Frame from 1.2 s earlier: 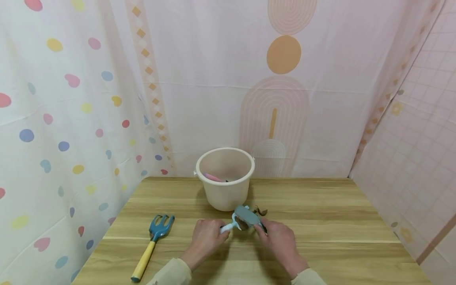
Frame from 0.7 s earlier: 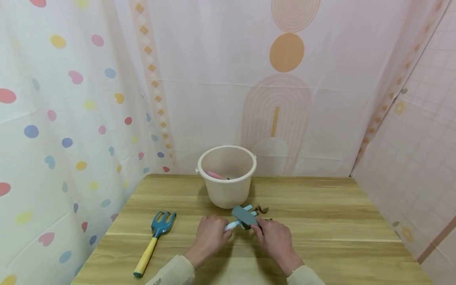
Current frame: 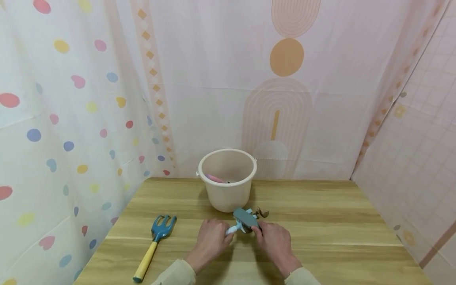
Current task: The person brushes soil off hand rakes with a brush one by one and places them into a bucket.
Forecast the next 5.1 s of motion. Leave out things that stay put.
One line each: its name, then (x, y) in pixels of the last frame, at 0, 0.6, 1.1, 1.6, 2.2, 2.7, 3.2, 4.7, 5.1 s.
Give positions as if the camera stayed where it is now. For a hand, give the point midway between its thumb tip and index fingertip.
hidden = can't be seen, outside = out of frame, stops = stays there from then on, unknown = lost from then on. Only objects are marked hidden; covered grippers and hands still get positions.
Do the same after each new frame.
gray-blue cleaning brush: (251, 221) (255, 216) (261, 217) (254, 219) (253, 222) (258, 220) (249, 225) (255, 217) (258, 214)
right hand: (244, 225) (249, 220) (254, 225) (247, 221) (247, 222) (252, 225) (243, 224) (248, 221) (251, 218)

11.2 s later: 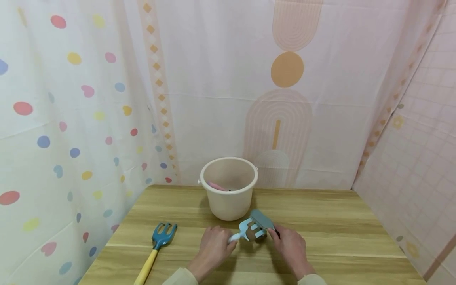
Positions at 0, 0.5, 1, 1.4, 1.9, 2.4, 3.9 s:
gray-blue cleaning brush: (266, 223) (258, 227) (258, 226) (259, 226) (267, 223) (257, 228) (260, 225)

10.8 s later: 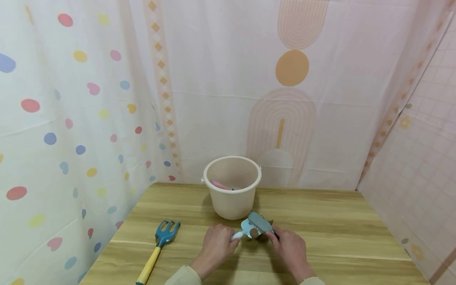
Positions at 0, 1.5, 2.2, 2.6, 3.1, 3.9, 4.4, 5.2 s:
gray-blue cleaning brush: (265, 226) (268, 224) (275, 221) (258, 226) (260, 223) (254, 226) (260, 223) (260, 221)
right hand: (257, 229) (261, 228) (267, 225) (251, 228) stops

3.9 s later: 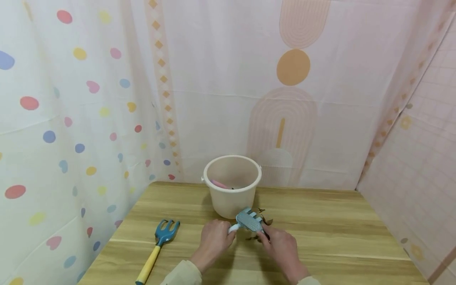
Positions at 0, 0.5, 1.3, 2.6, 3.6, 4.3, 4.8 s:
gray-blue cleaning brush: (254, 226) (260, 223) (260, 220) (271, 222) (274, 223) (261, 222) (264, 221)
right hand: (251, 226) (254, 227) (253, 225) (265, 231) (267, 229) (254, 226) (257, 225)

